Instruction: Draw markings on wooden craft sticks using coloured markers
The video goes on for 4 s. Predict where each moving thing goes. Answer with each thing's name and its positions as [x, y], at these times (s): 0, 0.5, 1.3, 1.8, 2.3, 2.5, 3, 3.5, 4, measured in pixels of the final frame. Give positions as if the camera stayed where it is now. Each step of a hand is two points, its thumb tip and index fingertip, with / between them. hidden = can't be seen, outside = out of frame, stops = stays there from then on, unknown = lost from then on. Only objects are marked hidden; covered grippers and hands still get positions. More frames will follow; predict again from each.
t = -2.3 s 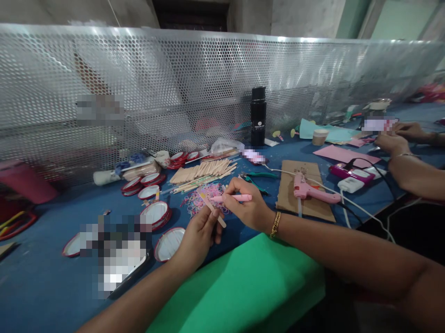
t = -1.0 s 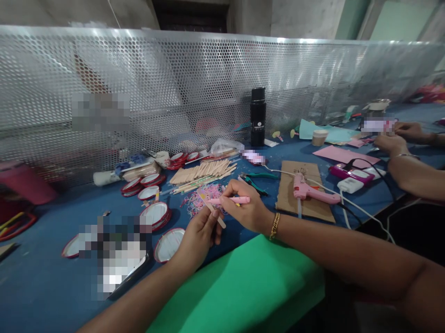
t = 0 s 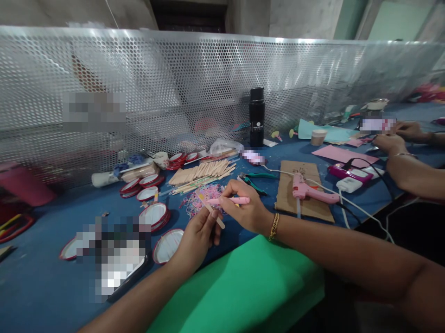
right hand: [223, 199]/[227, 204] [222, 200]/[226, 205] [219, 200]/[223, 204] [222, 195]/[225, 200] [219, 197]/[212, 193] [220, 199]/[214, 195] [220, 199]/[216, 196] [222, 197]/[223, 203] [222, 195]/[224, 200]

